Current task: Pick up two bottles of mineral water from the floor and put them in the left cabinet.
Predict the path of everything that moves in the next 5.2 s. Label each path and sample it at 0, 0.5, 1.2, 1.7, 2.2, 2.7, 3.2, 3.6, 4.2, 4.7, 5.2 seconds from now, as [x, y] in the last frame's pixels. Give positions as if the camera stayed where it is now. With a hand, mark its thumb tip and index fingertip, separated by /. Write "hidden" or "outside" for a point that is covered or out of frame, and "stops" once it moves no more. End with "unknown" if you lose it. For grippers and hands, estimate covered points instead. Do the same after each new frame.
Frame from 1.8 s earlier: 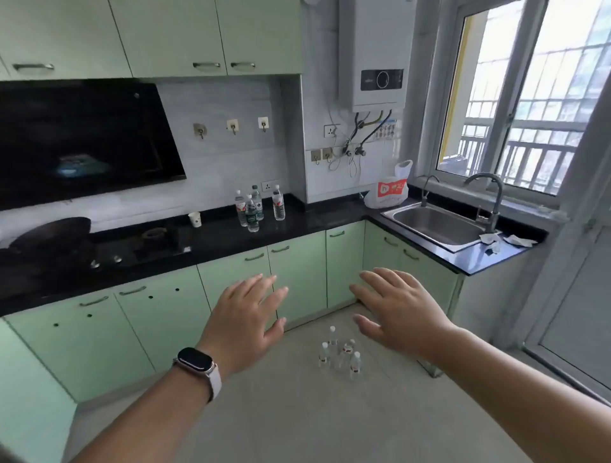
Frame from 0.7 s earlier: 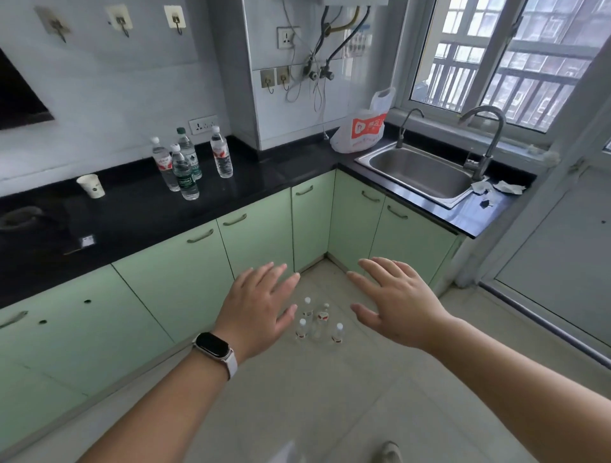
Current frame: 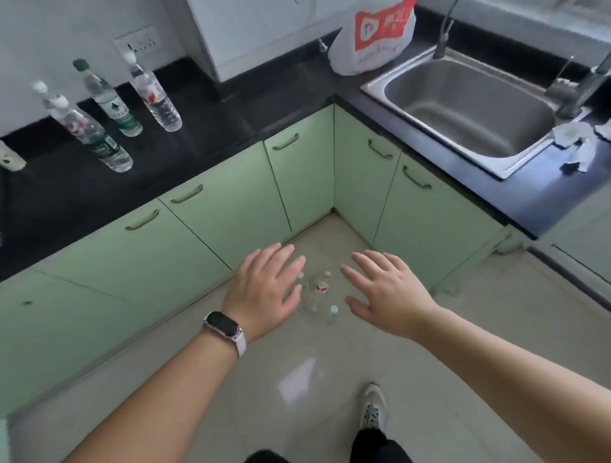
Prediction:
clear water bottle with red label: [293, 307] [293, 307] [293, 307] [294, 306] [295, 305] [284, 275] [231, 284] [102, 316] outside outside outside
clear water bottle with red label: [331, 314] [331, 314] [331, 314] [333, 310] [332, 302] [329, 276] [289, 259] [154, 272] outside outside outside
left hand: [294, 286]/[295, 263] [294, 289]/[293, 280] [292, 318]/[285, 308] [300, 311]/[292, 299] [301, 311]/[294, 302] [292, 285]/[281, 276] [247, 292]/[227, 279] [129, 315]/[95, 307] outside outside outside
right hand: [351, 298]/[352, 273] [339, 305]/[344, 294] [333, 322]/[346, 310] [328, 317]/[337, 307] [325, 308]/[335, 298] [321, 287]/[335, 270] [280, 274]/[295, 245] [150, 290]/[163, 260] outside outside outside

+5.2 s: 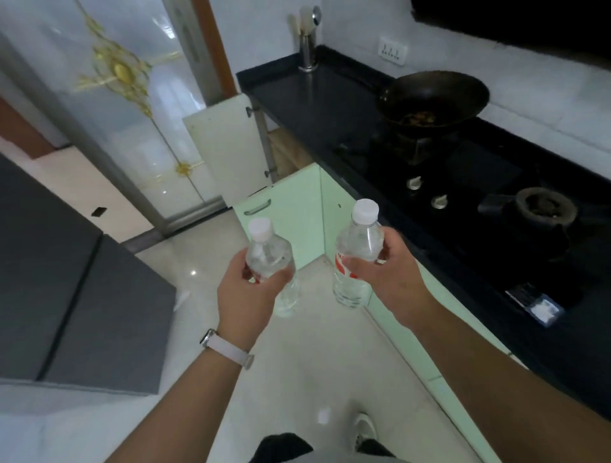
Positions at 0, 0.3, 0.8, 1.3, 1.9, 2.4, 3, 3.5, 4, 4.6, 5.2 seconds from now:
clear water bottle with red label: [272, 266] [217, 244] [123, 206] [109, 173] [150, 103] [183, 91] [204, 90] [229, 98] [250, 123] [272, 160] [274, 150]
clear water bottle with red label: [358, 255] [294, 228] [179, 184] [155, 157] [190, 101] [206, 92] [212, 90] [243, 106] [266, 134] [282, 166] [281, 155]
left hand: [290, 268]/[271, 252] [235, 247]/[215, 230] [144, 207]/[123, 198] [126, 177]/[110, 166] [160, 104]/[154, 101] [189, 95]/[189, 92] [208, 95]/[212, 92] [232, 103]/[234, 98] [253, 129]/[255, 125] [274, 165]/[275, 160] [278, 151]/[279, 146]
right hand: [342, 259]/[359, 234] [284, 236]/[296, 215] [179, 192]/[192, 175] [155, 164]/[169, 152] [187, 108]/[198, 102] [206, 101]/[220, 96] [214, 97]/[228, 96] [243, 111]/[257, 114] [265, 138]/[276, 141] [284, 170]/[292, 167] [283, 157]/[292, 154]

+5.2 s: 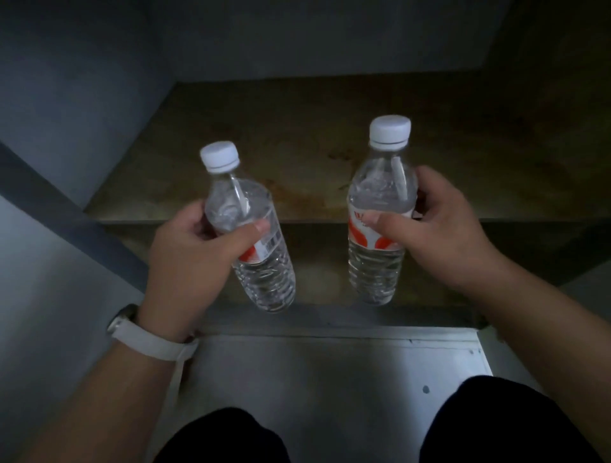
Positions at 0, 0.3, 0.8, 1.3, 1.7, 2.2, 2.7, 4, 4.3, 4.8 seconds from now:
clear water bottle with red label: [248, 230] [224, 164] [233, 118] [254, 98] [259, 95] [257, 89] hidden hidden hidden hidden
clear water bottle with red label: [381, 213] [373, 145] [353, 101] [348, 83] [346, 82] [348, 76] hidden hidden hidden hidden
left hand: [261, 226]/[247, 205] [237, 148]/[222, 132] [246, 78]/[231, 75] [271, 63]/[252, 60] [279, 99]/[250, 73] [284, 203]/[272, 169] [211, 237]/[223, 194] unknown
right hand: [365, 216]/[379, 178] [361, 140]/[379, 107] [336, 77]/[356, 56] [326, 63]/[350, 49] [328, 100]/[344, 73] [319, 199]/[326, 153] [358, 236]/[363, 203] unknown

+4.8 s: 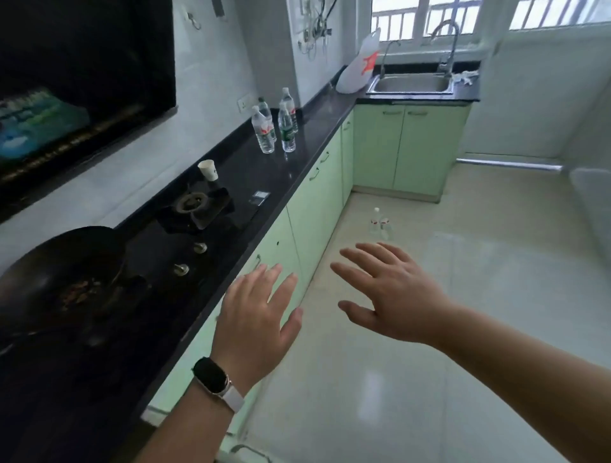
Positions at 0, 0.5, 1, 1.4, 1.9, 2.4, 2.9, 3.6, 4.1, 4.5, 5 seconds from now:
left hand: [296, 308]/[288, 279] [368, 239]/[366, 215] [376, 168]/[377, 155] [400, 139]/[402, 129] [442, 103]/[437, 96] [426, 96]/[420, 92] [398, 91]/[394, 88] [389, 115]/[383, 117] [382, 172]/[374, 178] [379, 210]/[369, 210] [384, 218]/[371, 221]
right hand: [344, 302]/[340, 267] [421, 241]/[420, 217] [411, 168]/[415, 154] [431, 138]/[435, 126] [470, 103]/[468, 96] [453, 94]/[450, 90] [421, 84]/[419, 83] [406, 110]/[403, 113] [397, 168]/[394, 168] [391, 205]/[393, 205] [382, 223]/[387, 222]

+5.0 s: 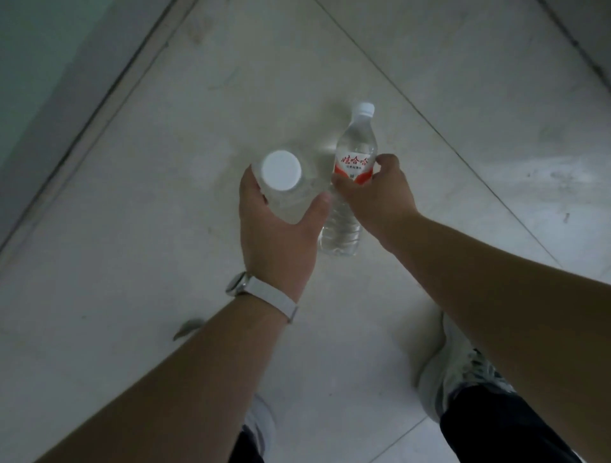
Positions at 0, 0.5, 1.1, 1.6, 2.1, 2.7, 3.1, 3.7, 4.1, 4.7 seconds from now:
clear water bottle with red label: [285, 181] [275, 167] outside hidden hidden hidden hidden hidden hidden hidden
clear water bottle with red label: [350, 179] [353, 179] [504, 92] hidden hidden hidden hidden hidden hidden hidden
left hand: [329, 193]/[263, 163] [315, 172]/[264, 150] [248, 57]/outside unknown
right hand: [333, 175]/[370, 160] [329, 184]/[363, 163] [428, 132]/[522, 9] unknown

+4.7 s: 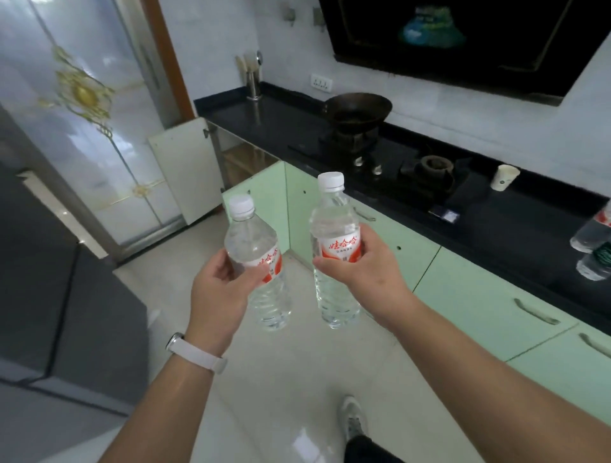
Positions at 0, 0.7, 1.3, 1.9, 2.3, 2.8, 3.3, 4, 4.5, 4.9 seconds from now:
clear water bottle with red label: [258, 263] [247, 184] [140, 163] [99, 138] [126, 121] [168, 100] [175, 92] [190, 112] [215, 156] [224, 168]
clear water bottle with red label: [336, 250] [297, 160] [191, 148] [145, 128] [158, 111] [197, 101] [200, 95] [205, 112] [226, 156] [234, 166]
left hand: [265, 269]/[255, 247] [255, 185]/[241, 177] [149, 160]/[136, 155] [105, 139]/[97, 129] [132, 124]/[126, 115] [169, 100]/[168, 99] [176, 92]/[177, 93] [191, 115]/[192, 111] [216, 159]/[216, 155] [225, 170]/[225, 166]
right hand: [315, 263]/[331, 234] [284, 166]/[291, 150] [178, 153]/[185, 138] [132, 131]/[143, 120] [148, 115]/[156, 107] [188, 102]/[199, 97] [192, 96]/[205, 92] [198, 116]/[207, 109] [220, 159]/[228, 151] [229, 169]/[235, 162]

